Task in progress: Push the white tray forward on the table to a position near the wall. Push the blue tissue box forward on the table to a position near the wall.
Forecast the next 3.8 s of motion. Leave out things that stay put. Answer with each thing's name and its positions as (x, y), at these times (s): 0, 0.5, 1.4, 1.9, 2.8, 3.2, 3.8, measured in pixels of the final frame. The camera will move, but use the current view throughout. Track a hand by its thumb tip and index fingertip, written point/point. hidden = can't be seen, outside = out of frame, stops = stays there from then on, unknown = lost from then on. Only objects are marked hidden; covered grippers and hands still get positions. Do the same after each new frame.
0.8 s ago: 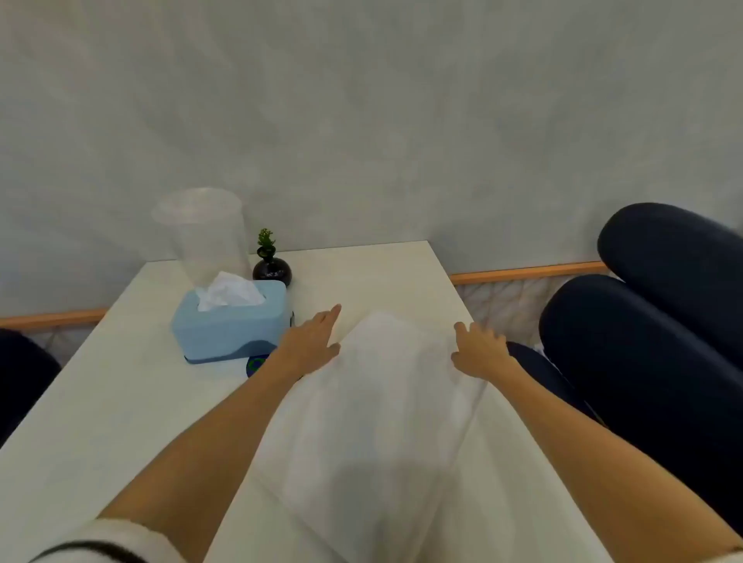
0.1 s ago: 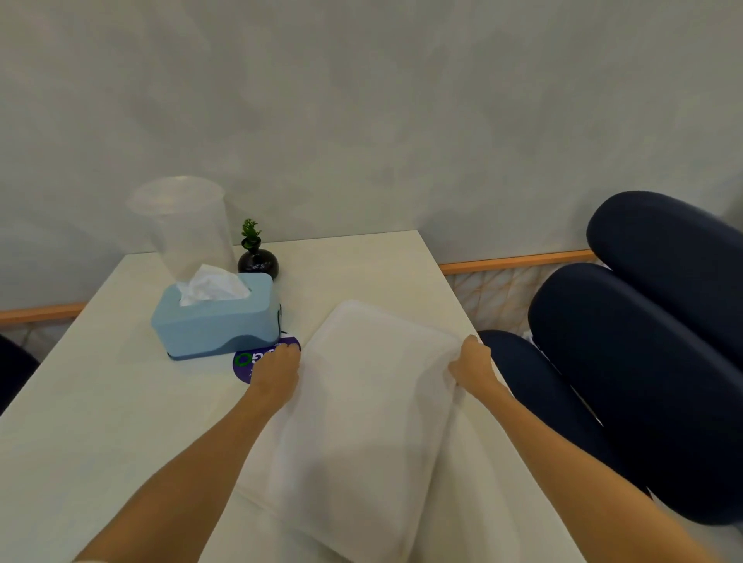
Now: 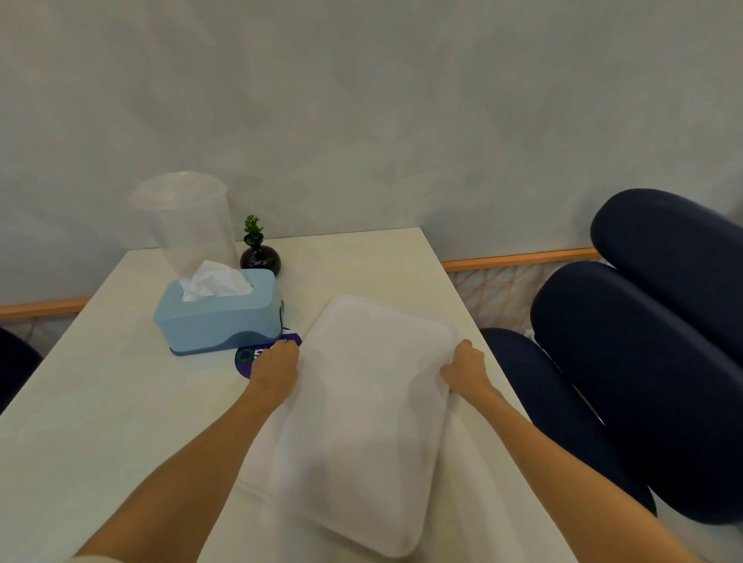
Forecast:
white tray: (362, 412) (386, 389) (406, 379) (414, 377) stops
blue tissue box: (219, 311) (219, 311) (219, 311) (219, 311) (222, 308) (256, 274) (355, 238)
left hand: (287, 361)/(287, 353) (304, 367)/(303, 372) (330, 365)/(326, 364) (203, 279)/(191, 273) (179, 302)/(172, 317) (215, 274)/(202, 276) (326, 233)/(312, 235)
right hand: (450, 367)/(459, 355) (458, 348)/(460, 337) (463, 330)/(465, 325) (348, 295)/(346, 281) (260, 304)/(269, 305) (299, 277)/(307, 267) (389, 240)/(392, 237)

